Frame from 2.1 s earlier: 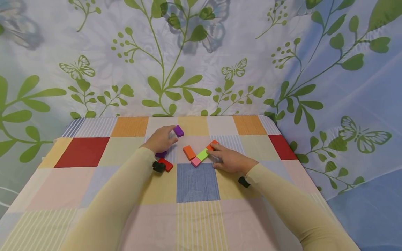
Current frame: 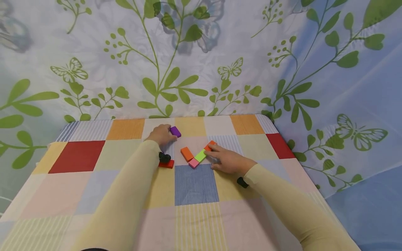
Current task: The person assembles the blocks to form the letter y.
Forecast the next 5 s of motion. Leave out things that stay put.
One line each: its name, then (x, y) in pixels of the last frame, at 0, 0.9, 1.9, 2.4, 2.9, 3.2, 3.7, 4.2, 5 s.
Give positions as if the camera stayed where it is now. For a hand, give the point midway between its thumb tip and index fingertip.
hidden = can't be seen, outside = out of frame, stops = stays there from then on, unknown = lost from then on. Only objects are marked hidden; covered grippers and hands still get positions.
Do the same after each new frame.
purple block: (175, 132) (175, 132) (174, 136) (175, 138) (177, 140) (178, 141) stops
left hand: (176, 132) (175, 133) (174, 137) (176, 139) (178, 141) stops

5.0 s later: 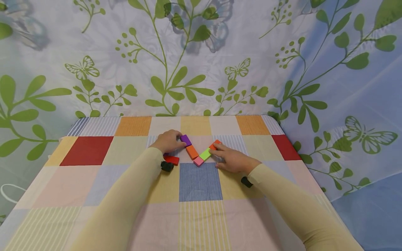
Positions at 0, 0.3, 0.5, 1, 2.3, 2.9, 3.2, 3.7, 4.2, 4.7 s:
left hand: (186, 140) (186, 141) (186, 141) (187, 139) (185, 137) (170, 151) (167, 153) (171, 157) (175, 162) (176, 164)

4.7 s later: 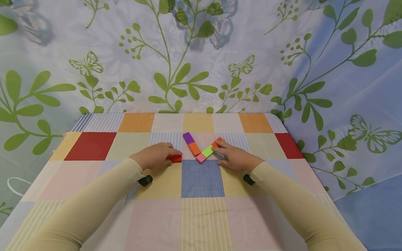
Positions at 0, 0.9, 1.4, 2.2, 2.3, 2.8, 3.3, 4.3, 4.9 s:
red block: (175, 158) (175, 160) (178, 162) (186, 165) (187, 166) (188, 167) (190, 167) stops
left hand: (179, 161) (178, 162) (181, 163) (191, 167) (192, 168) stops

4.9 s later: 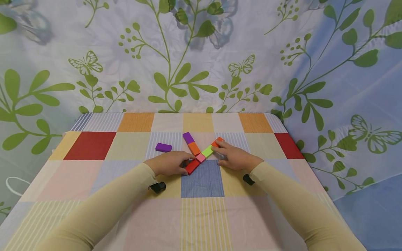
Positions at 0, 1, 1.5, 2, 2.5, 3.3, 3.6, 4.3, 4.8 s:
left hand: (195, 168) (195, 168) (194, 166) (177, 151) (166, 147) (166, 148) (167, 149) (168, 153) (168, 154)

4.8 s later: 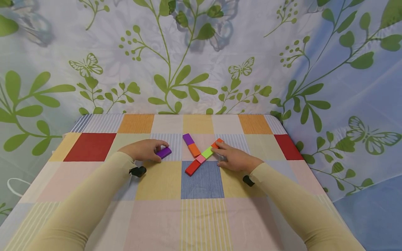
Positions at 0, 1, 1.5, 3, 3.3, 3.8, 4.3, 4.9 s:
purple block: (164, 153) (166, 157) (171, 165) (180, 179) (181, 180) stops
left hand: (168, 155) (170, 160) (174, 168) (181, 181) stops

